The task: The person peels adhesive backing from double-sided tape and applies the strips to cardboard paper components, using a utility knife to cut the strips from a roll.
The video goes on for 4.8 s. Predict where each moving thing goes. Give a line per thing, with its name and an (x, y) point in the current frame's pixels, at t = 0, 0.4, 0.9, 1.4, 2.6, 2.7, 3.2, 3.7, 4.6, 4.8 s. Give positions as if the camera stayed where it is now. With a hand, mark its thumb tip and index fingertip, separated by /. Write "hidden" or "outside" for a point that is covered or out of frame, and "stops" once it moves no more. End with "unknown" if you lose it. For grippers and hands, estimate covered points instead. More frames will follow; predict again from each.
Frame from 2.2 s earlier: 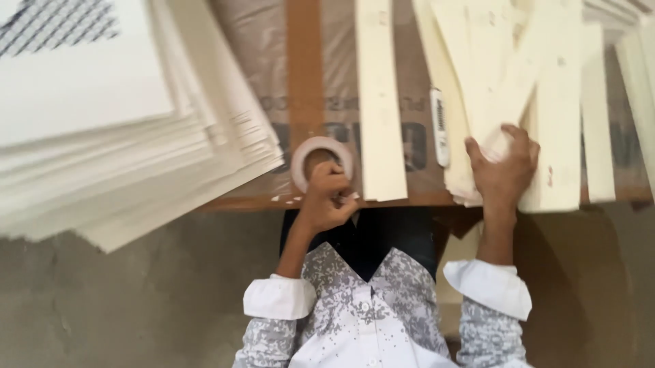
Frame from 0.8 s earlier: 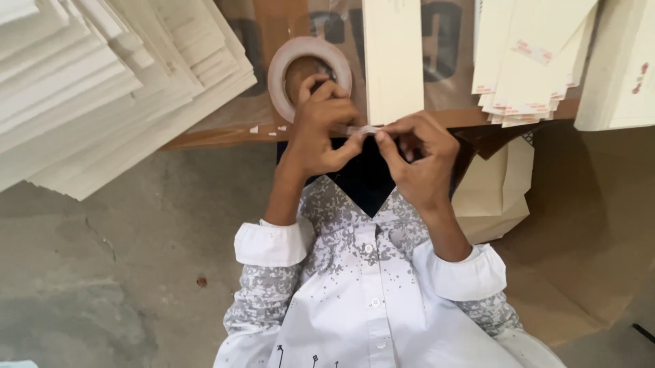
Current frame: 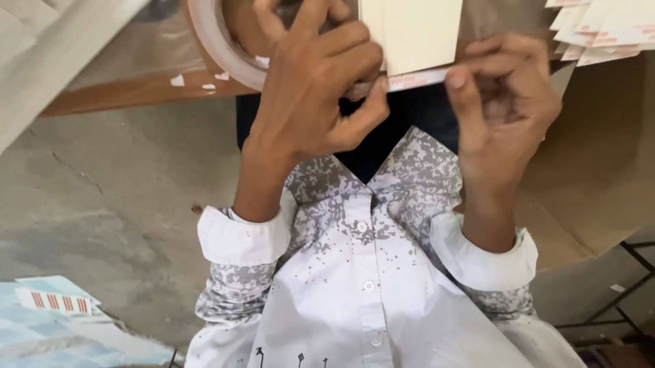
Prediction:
roll of double-sided tape: (261, 15) (253, 31) (246, 36) (253, 33) (242, 49) (242, 50) (240, 46) (227, 49) (248, 38) (239, 33)
cream paper strip with red logo: (420, 26) (427, 38) (434, 42) (438, 46) (429, 55) (432, 57) (430, 58) (414, 61) (441, 49) (427, 40)
left hand: (378, 86)/(361, 79) (386, 76)/(358, 75) (394, 71)/(359, 79) (392, 76)/(355, 83) (393, 62)/(366, 67) (394, 62)/(367, 66) (391, 56)/(361, 67) (381, 61)/(351, 64) (355, 79)/(329, 83) (352, 77)/(329, 78)
right hand: (451, 76)/(454, 80) (456, 52)/(463, 56) (462, 51)/(469, 59) (452, 53)/(466, 68) (465, 50)/(475, 72) (472, 49)/(492, 75) (469, 53)/(481, 49) (433, 68)/(431, 51) (485, 45)/(513, 33) (440, 43)/(473, 37)

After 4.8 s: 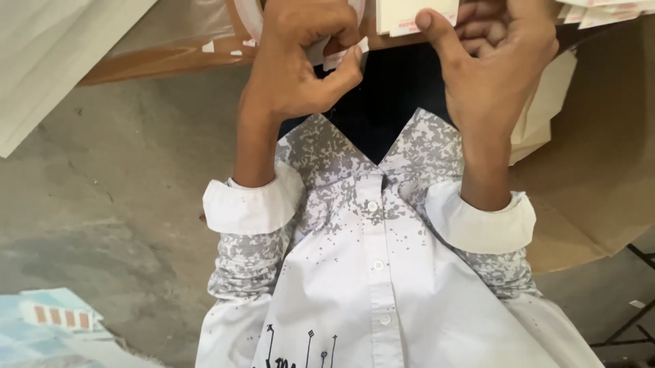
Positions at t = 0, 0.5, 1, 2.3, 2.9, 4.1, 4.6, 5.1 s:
roll of double-sided tape: (256, 12) outside (292, 1) outside outside (328, 16) (323, 20) (323, 21)
cream paper strip with red logo: (420, 13) outside outside outside outside outside stops
left hand: (354, 51)/(333, 51) (345, 60)/(325, 54) (340, 63)/(321, 57) (346, 53)/(327, 47) (346, 58)/(327, 52) (363, 62)/(353, 59) (358, 63)/(348, 59) (357, 64)/(345, 61)
right hand: (432, 18)/(462, 10) (446, 2)/(458, 8) (450, 3)/(454, 18) outside (601, 4)/(583, 26) outside outside outside

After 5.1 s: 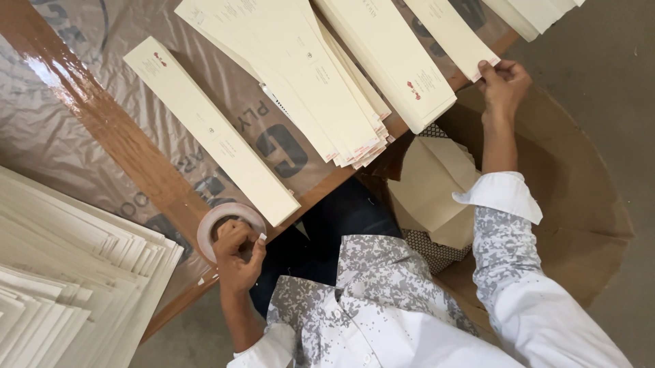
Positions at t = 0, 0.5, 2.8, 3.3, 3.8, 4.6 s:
roll of double-sided tape: (231, 234) (229, 232) (219, 223) (216, 226) (212, 228) (219, 228)
cream paper strip with red logo: (448, 29) (479, 20) hidden hidden hidden (434, 31)
left hand: (262, 241)/(254, 243) (261, 238)/(254, 242) (255, 234)/(245, 237) (253, 236)/(245, 237) (250, 235)/(242, 237) (257, 234)/(246, 239)
right hand: (484, 61)/(491, 63) (517, 67)/(504, 55) unknown

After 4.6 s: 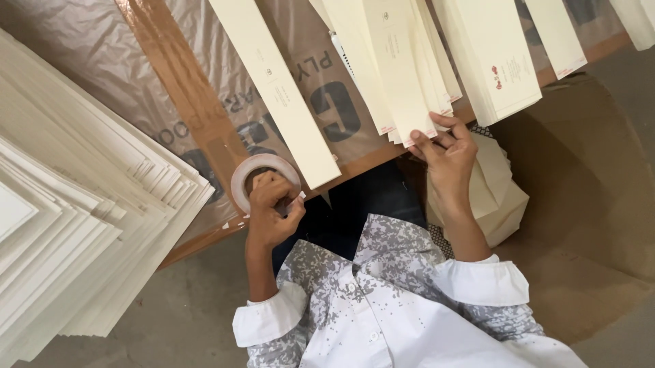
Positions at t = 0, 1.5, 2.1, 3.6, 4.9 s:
cream paper strip with red logo: (553, 29) (552, 24) (562, 36) (272, 84) (377, 59)
right hand: (413, 134)/(427, 116) (583, 101)/(582, 101) (583, 100)/(587, 104) (346, 167)/(319, 152) (477, 102)/(509, 77)

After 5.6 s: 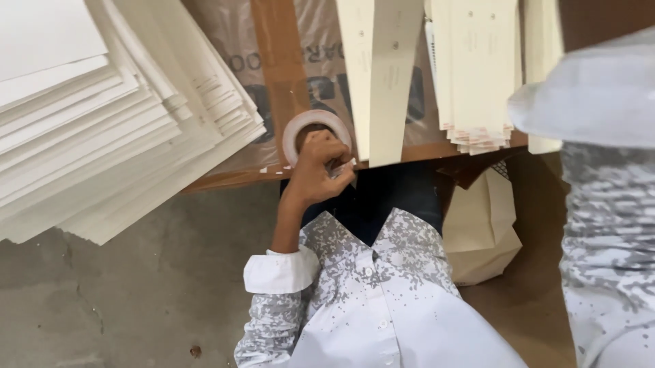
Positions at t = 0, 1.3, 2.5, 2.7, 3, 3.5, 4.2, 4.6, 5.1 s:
roll of double-sided tape: (317, 141) (317, 140) (322, 138) (318, 139) (297, 139) stops
cream paper strip with red logo: (394, 51) (362, 44) (376, 136) stops
left hand: (349, 169)/(338, 167) (349, 171)/(339, 168) (341, 158)/(342, 146) (335, 179)/(330, 154) (347, 161)/(339, 145) (360, 152)/(354, 153) (361, 152)/(355, 149) (362, 152)/(355, 151) (357, 148)/(350, 150)
right hand: (488, 77)/(507, 63) (338, 93)/(383, 81) (374, 181)/(379, 181) (393, 183)/(397, 183) (404, 166)/(410, 169) (399, 149)/(406, 152) (395, 150)/(402, 153) (392, 148)/(403, 152) (394, 158)/(395, 147)

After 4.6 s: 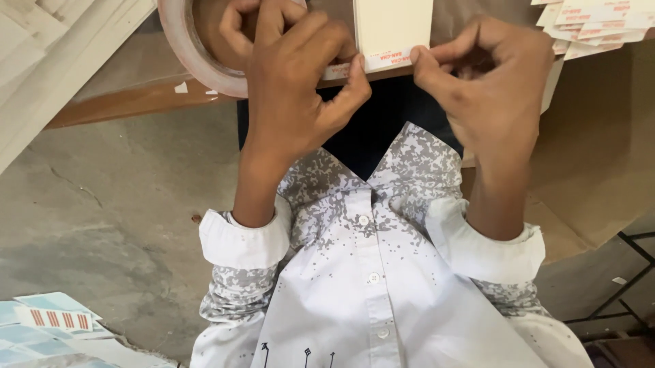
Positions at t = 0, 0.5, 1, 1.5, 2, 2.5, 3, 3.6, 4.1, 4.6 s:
roll of double-sided tape: (233, 26) (230, 31) (240, 24) (247, 30) (255, 33) (258, 43) (254, 51) (252, 36) (256, 37) (246, 36)
cream paper strip with red logo: (395, 28) (395, 28) (395, 28) (395, 28) outside outside outside outside stops
left hand: (362, 63)/(349, 60) (353, 51)/(339, 57) (362, 70)/(342, 61) (365, 85)/(350, 75) (359, 90)/(347, 85) (365, 95)/(337, 97) (357, 103)/(348, 104) (346, 90)/(338, 81) (347, 93)/(333, 86) (338, 72)/(347, 78)
right hand: (420, 49)/(438, 60) (421, 71)/(427, 53) (389, 94)/(363, 56) (383, 95)/(369, 55) (408, 33)/outside (362, 13)/outside (564, 2)/outside (468, 54)/(500, 16) (354, 101)/(368, 87) (355, 110)/(370, 103)

